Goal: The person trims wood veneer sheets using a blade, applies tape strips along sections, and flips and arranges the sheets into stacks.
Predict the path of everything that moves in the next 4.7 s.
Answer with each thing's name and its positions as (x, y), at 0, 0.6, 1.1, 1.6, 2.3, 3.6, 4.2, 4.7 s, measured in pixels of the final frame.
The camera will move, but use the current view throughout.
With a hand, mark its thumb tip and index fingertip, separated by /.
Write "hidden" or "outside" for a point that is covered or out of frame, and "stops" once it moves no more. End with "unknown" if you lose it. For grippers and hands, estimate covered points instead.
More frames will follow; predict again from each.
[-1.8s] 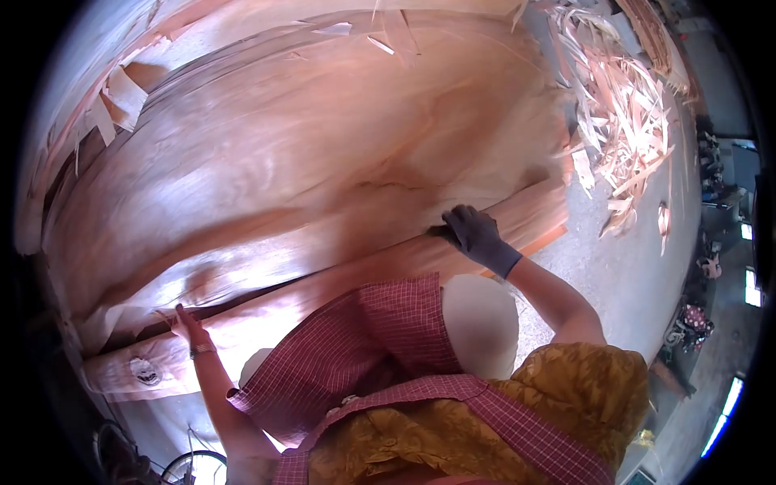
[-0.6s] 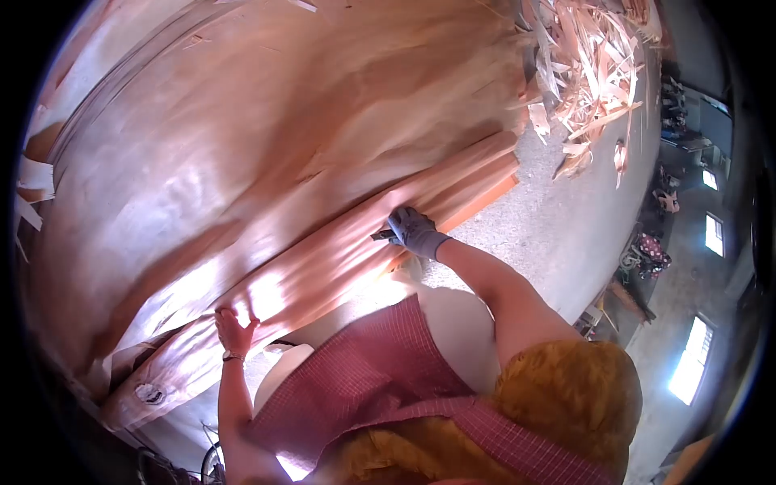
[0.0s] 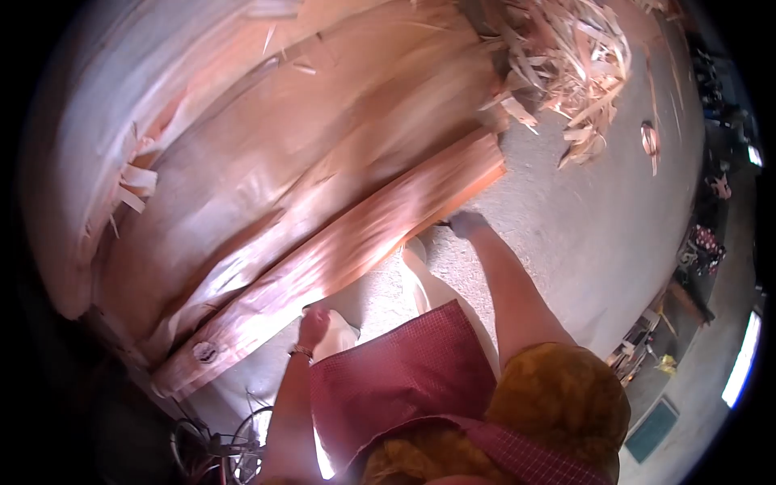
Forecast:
small dark blade: (443, 223) (569, 341) (653, 215) (656, 168) (681, 114) outside outside outside
left hand: (327, 313)/(325, 311) (422, 338)/(421, 337) (584, 179)/(580, 183) (649, 9)/(641, 3) (648, 17)/(639, 13) outside (644, 13)/(643, 19) outside
right hand: (457, 229)/(459, 230) (566, 346)/(563, 349) (653, 221)/(652, 225) (658, 168)/(653, 173) (684, 115)/(680, 120) outside outside outside

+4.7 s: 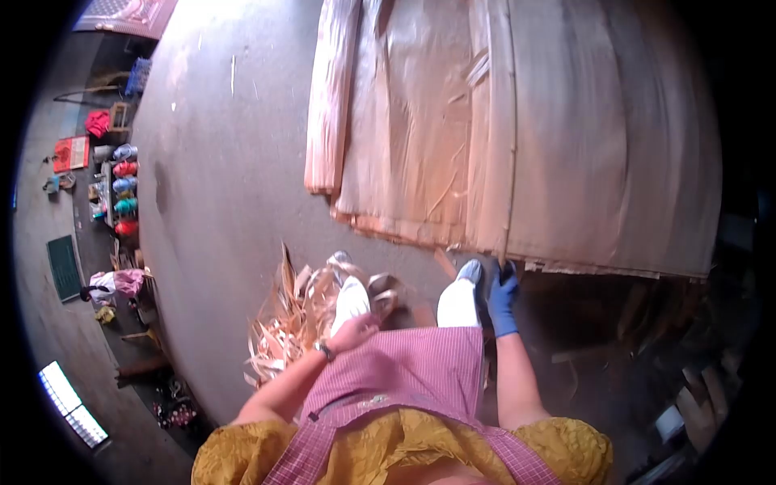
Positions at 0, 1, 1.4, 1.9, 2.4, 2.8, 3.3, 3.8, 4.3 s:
small dark blade: (504, 272) (414, 268) (431, 272) (441, 271) (449, 232) hidden hidden hidden hidden
long bamboo stick: (513, 127) (411, 164) (420, 149) (421, 102) (447, 178) hidden hidden hidden hidden
wide thin veneer sheet: (497, 127) (377, 168) (388, 144) (395, 100) (406, 80) (436, 111) (464, 111) (492, 70) (590, 76)
left hand: (375, 328)/(376, 323) (345, 207)/(345, 212) (336, 203)/(338, 208) (346, 204)/(344, 202) (455, 199)/(452, 194) (519, 242)/(517, 236) (543, 271)/(542, 263) (603, 339)/(606, 324) (637, 321)/(634, 294)
right hand: (494, 265)/(501, 264) (415, 260)/(414, 259) (426, 267)/(432, 265) (435, 262)/(439, 264) (447, 228)/(448, 234) (454, 248)/(455, 248) (449, 260)/(448, 258) (517, 314)/(511, 308) (631, 395)/(625, 389)

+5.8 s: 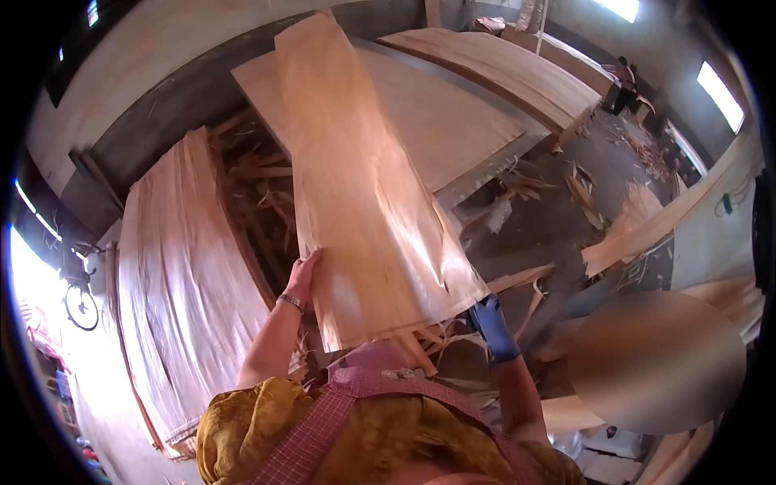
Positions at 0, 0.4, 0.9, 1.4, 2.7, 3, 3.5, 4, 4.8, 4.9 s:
small dark blade: hidden hidden hidden (530, 121) (529, 114) (533, 117) (556, 125) (548, 113) (576, 137) (569, 134)
long bamboo stick: hidden hidden hidden hidden hidden hidden (529, 112) (498, 83) (494, 85) (493, 80)
wide thin veneer sheet: (358, 194) (429, 117) (444, 75) (479, 85) (475, 74) (472, 80) (463, 96) (453, 95) stops
left hand: (318, 248)/(327, 255) (399, 155)/(402, 160) (423, 90)/(424, 96) (469, 103)/(470, 106) (471, 103)/(470, 107) (464, 113)/(464, 116) (456, 114)/(455, 119) (450, 124)/(450, 129) stops
right hand: (465, 302)/(466, 308) (511, 178)/(513, 184) (499, 113)/(501, 116) (528, 117)/(530, 120) (528, 112)/(527, 115) (533, 117)/(532, 117) (556, 125)/(554, 123) (546, 112)/(545, 113) (572, 136)/(576, 141) (564, 134)/(569, 138)

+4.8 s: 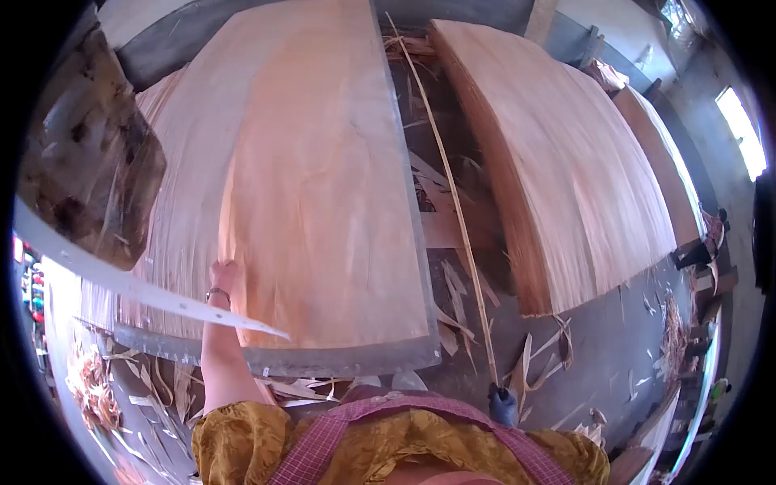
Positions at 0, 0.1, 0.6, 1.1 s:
small dark blade: (501, 393) (492, 380) (436, 307) (428, 309)
long bamboo stick: (451, 188) (453, 176) (409, 195) (388, 171)
left hand: (233, 263)/(229, 265) (235, 256)/(231, 260) (242, 274)/(233, 278) (247, 285)/(237, 282)
right hand: (493, 387)/(493, 398) (483, 374)/(486, 384) (418, 309)/(439, 304) (417, 312)/(428, 311)

